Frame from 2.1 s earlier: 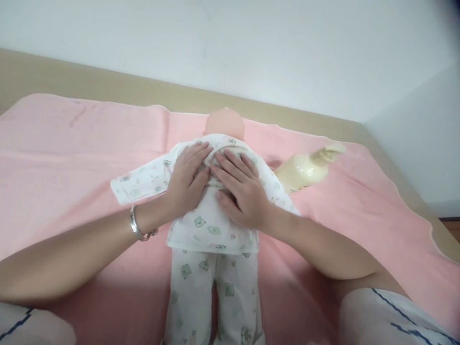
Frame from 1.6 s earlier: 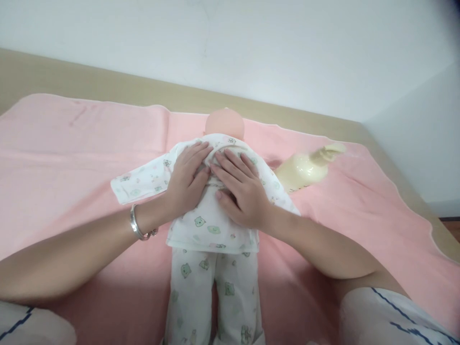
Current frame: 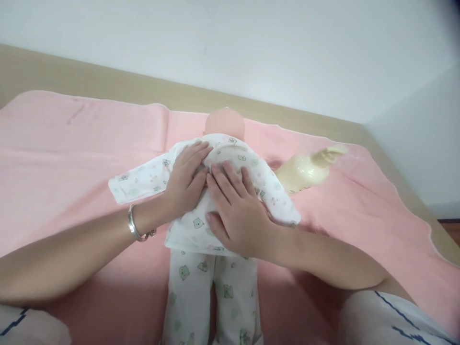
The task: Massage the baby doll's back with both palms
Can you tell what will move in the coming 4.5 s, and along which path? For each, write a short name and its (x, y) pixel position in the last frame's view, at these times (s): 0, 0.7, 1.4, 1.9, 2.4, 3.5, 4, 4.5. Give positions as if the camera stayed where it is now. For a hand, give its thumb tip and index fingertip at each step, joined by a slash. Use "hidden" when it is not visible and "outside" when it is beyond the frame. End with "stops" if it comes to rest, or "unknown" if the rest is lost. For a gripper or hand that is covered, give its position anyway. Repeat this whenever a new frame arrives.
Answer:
left hand: (204, 168)/(214, 150) (212, 177)/(217, 152) (212, 171)/(210, 149) (213, 168)/(211, 147) (214, 172)/(213, 150) (215, 178)/(217, 160) (212, 166)/(207, 146) (212, 174)/(219, 155)
right hand: (209, 210)/(208, 174) (218, 190)/(218, 161) (221, 187)/(223, 161) (225, 176)/(233, 149) (225, 176)/(231, 149) (223, 177)/(230, 149) (223, 184)/(220, 161) (221, 178)/(224, 151)

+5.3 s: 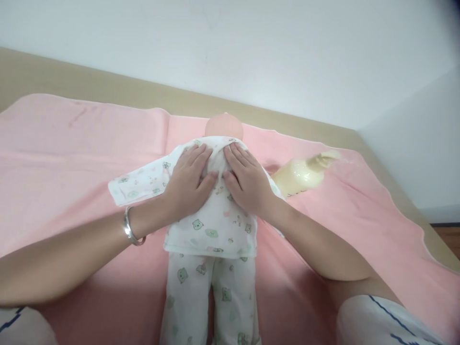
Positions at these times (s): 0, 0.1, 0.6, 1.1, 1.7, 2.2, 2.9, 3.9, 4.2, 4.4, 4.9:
left hand: (215, 172)/(211, 152) (215, 175)/(212, 156) (212, 169)/(207, 150) (212, 170)/(209, 151) (212, 170)/(209, 152) (215, 183)/(221, 167) (214, 169)/(208, 148) (214, 173)/(213, 155) (214, 172)/(209, 151) (214, 171)/(211, 151) (217, 185)/(220, 166)
right hand: (226, 171)/(224, 150) (226, 172)/(224, 150) (224, 174)/(222, 153) (223, 183)/(217, 159) (223, 183)/(220, 158) (222, 178)/(228, 150) (222, 186)/(223, 164) (223, 180)/(228, 157) stops

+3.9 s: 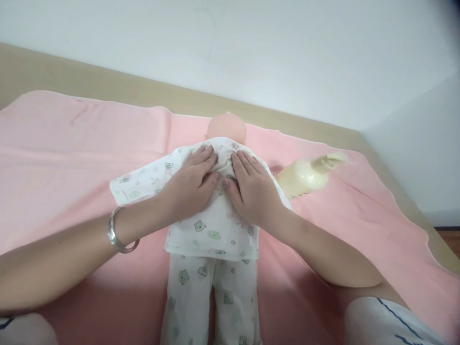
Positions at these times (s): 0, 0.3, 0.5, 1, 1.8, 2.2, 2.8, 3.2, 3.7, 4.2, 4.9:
left hand: (217, 173)/(216, 155) (217, 172)/(212, 150) (216, 171)/(214, 151) (219, 185)/(222, 166) (220, 185)/(224, 163) (215, 175)/(220, 152) (207, 174)/(219, 154) (209, 177)/(219, 154) (208, 177)/(218, 155) (206, 173)/(220, 158) (207, 175)/(221, 158)
right hand: (226, 180)/(231, 156) (227, 182)/(228, 158) (227, 178)/(228, 154) (229, 179)/(228, 156) (227, 177)/(229, 154) (223, 197)/(222, 168) (233, 183)/(226, 150) (223, 198)/(220, 162) (218, 201)/(215, 165) (229, 192)/(244, 146) (220, 194)/(214, 168)

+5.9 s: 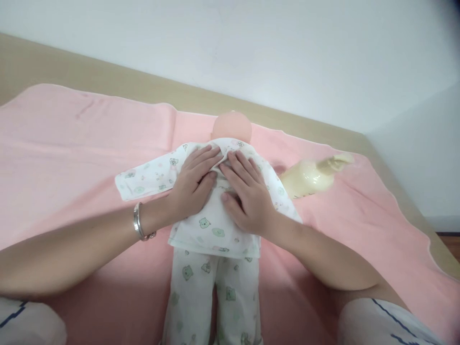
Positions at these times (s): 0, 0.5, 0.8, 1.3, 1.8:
left hand: (212, 173)/(226, 157) (211, 172)/(224, 158) (209, 172)/(222, 157) (227, 150)/(232, 140) (310, 111)/(331, 137)
right hand: (224, 192)/(218, 166) (220, 189)/(217, 165) (214, 182)/(215, 163) (269, 159)/(257, 137) (354, 107)/(341, 103)

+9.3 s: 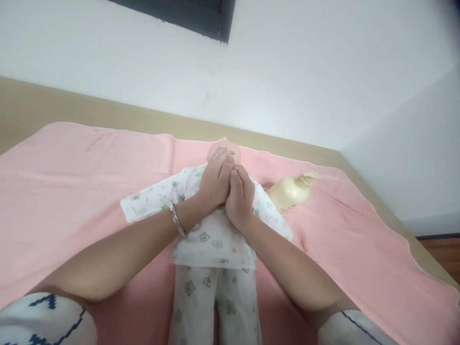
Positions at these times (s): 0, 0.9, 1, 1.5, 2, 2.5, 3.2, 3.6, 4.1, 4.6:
left hand: (230, 155)/(238, 158) (210, 178)/(218, 168) (208, 178)/(217, 168) (209, 177)/(216, 166) (209, 178)/(216, 167) stops
right hand: (234, 170)/(228, 184) (208, 205)/(203, 187) (203, 215)/(204, 189) (220, 185)/(215, 167) (209, 203)/(205, 182) (217, 188)/(212, 172) stops

